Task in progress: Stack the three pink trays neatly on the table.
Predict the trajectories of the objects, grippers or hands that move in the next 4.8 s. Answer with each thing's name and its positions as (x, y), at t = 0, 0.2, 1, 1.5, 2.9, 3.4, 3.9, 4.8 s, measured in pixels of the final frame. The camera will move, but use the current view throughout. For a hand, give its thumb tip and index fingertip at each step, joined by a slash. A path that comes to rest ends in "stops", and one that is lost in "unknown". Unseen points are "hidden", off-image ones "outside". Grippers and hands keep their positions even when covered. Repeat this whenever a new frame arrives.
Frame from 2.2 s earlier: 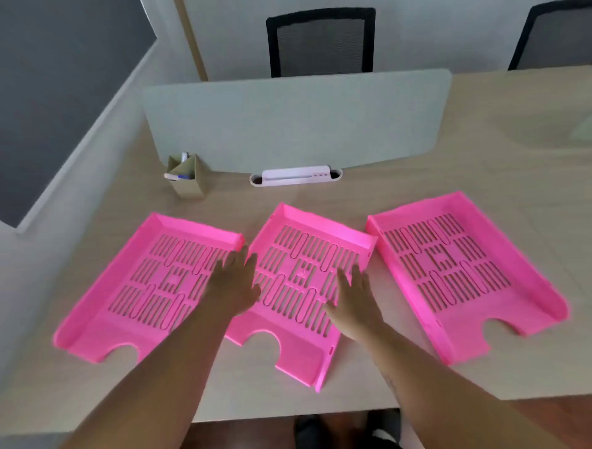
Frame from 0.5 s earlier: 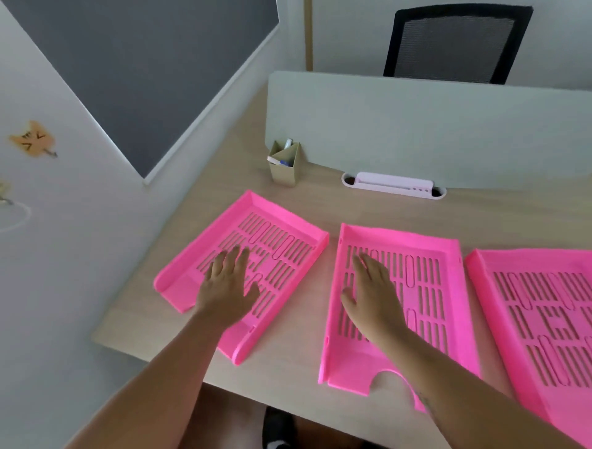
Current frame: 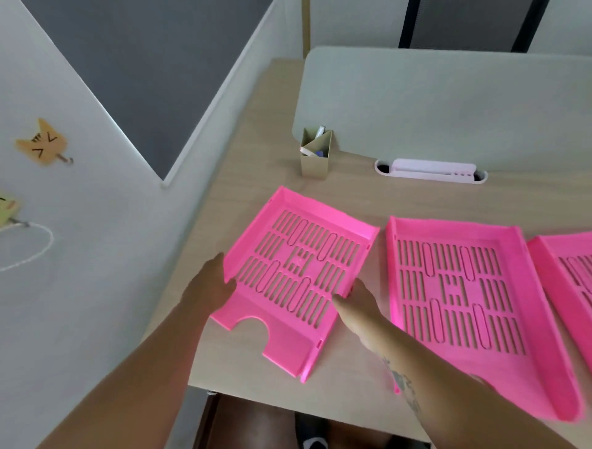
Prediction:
pink plastic letter tray: (295, 268) (296, 267) (467, 281) (483, 297) (457, 272) (448, 272) (452, 266) (452, 266)
pink plastic letter tray: (572, 278) (572, 278) (572, 278) (572, 278) (572, 278) (572, 278) (572, 278) (540, 296)
left hand: (230, 279)/(221, 259) (222, 269)/(224, 273) (387, 302)/(389, 309) (409, 323)/(408, 330) (390, 333)/(396, 326) (380, 340)/(381, 323) (450, 263)/(424, 244) outside
right hand: (335, 298)/(340, 288) (346, 291)/(343, 283) (544, 292)/(531, 269) (566, 310)/(559, 274) (533, 360)/(538, 322) (526, 356)/(536, 329) outside outside

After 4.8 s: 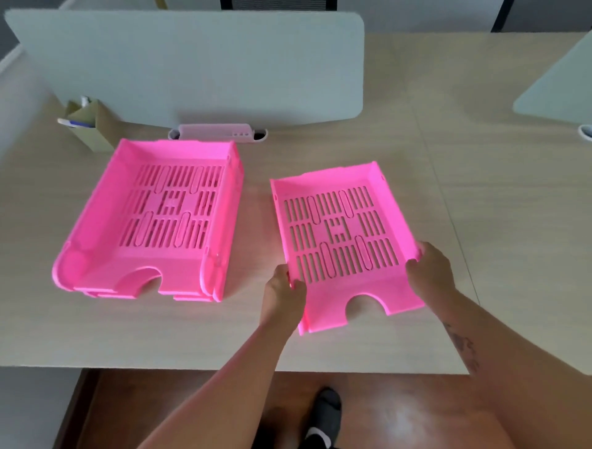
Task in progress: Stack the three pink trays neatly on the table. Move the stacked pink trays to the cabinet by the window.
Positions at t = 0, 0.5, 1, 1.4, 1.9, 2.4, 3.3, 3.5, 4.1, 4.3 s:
pink plastic letter tray: (165, 209) (165, 209) (165, 209) (165, 209) (165, 209) (153, 270) (161, 230) (125, 234) hidden hidden
pink plastic letter tray: (171, 293) (171, 293) (171, 293) (171, 293) (171, 293) (166, 285) (179, 255) (146, 257) outside hidden
pink plastic letter tray: (340, 238) (276, 166) (151, 183) (155, 192) (156, 194) (156, 192) (131, 151) (52, 135) hidden hidden
left hand: (293, 283)/(296, 270) (188, 191)/(198, 186) (33, 201)/(51, 202) (48, 217)/(66, 213) (56, 218)/(70, 222) (71, 261)/(79, 252) (14, 234)/(61, 232) outside unknown
right hand: (417, 265)/(413, 251) (350, 199)/(351, 186) (194, 220)/(194, 206) (198, 230)/(204, 217) (202, 255)/(212, 225) (172, 262)/(197, 237) (190, 207)/(203, 195) (150, 187)/(161, 172) unknown

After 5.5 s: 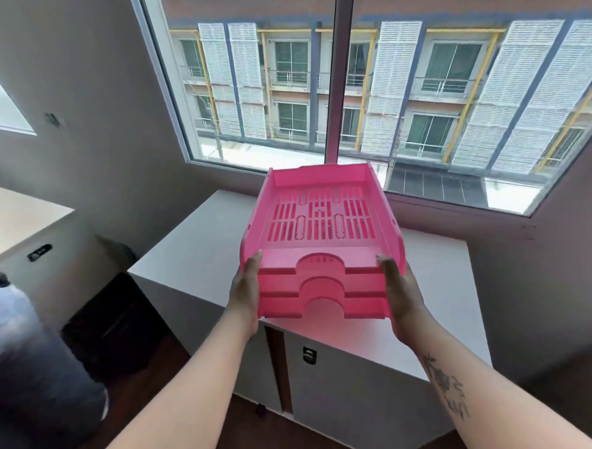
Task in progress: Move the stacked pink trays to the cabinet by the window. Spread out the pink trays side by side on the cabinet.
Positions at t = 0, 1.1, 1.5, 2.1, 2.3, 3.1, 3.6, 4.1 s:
pink plastic letter tray: (322, 282) (338, 242) (338, 242) (338, 242) (338, 242) (338, 242) (329, 244) (400, 237)
pink plastic letter tray: (323, 303) (322, 287) stops
pink plastic letter tray: (320, 215) (319, 212) (238, 194) (225, 225) (231, 236) (218, 232) stops
left hand: (262, 248)/(273, 250) (260, 218)/(265, 206) (161, 187)/(165, 178) (156, 213)/(162, 209) (164, 227)/(169, 222) (240, 190)/(236, 180) (275, 244)/(272, 228) (348, 232)/(353, 224)
right hand: (377, 254)/(371, 245) (385, 220)/(369, 213) (278, 203)/(291, 180) (237, 240)/(254, 221) (244, 252)/(262, 232) (338, 208)/(351, 193) (393, 253)/(388, 249) (483, 257)/(467, 246)

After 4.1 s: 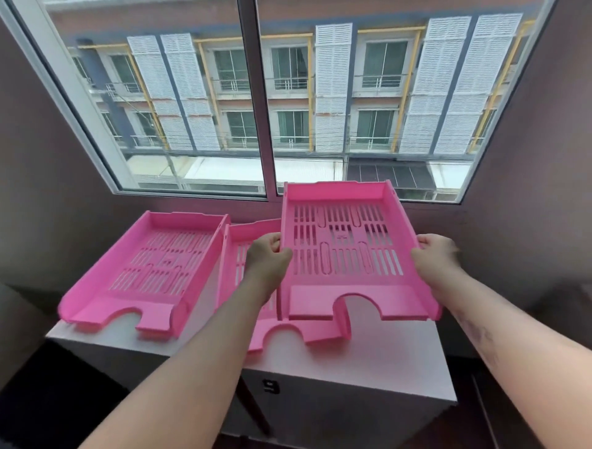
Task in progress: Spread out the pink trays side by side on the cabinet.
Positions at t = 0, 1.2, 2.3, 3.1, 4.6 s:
pink plastic letter tray: (345, 243) (374, 280) (361, 265) (336, 261) (334, 263)
pink plastic letter tray: (273, 292) (270, 269) (262, 252) (237, 252) (233, 253)
pink plastic letter tray: (162, 264) (162, 264) (162, 264) (165, 264) (177, 253)
left hand: (288, 251)/(293, 240) (279, 316)/(267, 289) (282, 302)/(278, 282) (168, 294)/(181, 284) (197, 279)/(195, 255)
right hand: (420, 254)/(406, 245) (453, 305)/(436, 291) (349, 305)/(356, 282) (237, 297)/(250, 277) (308, 290)/(317, 262)

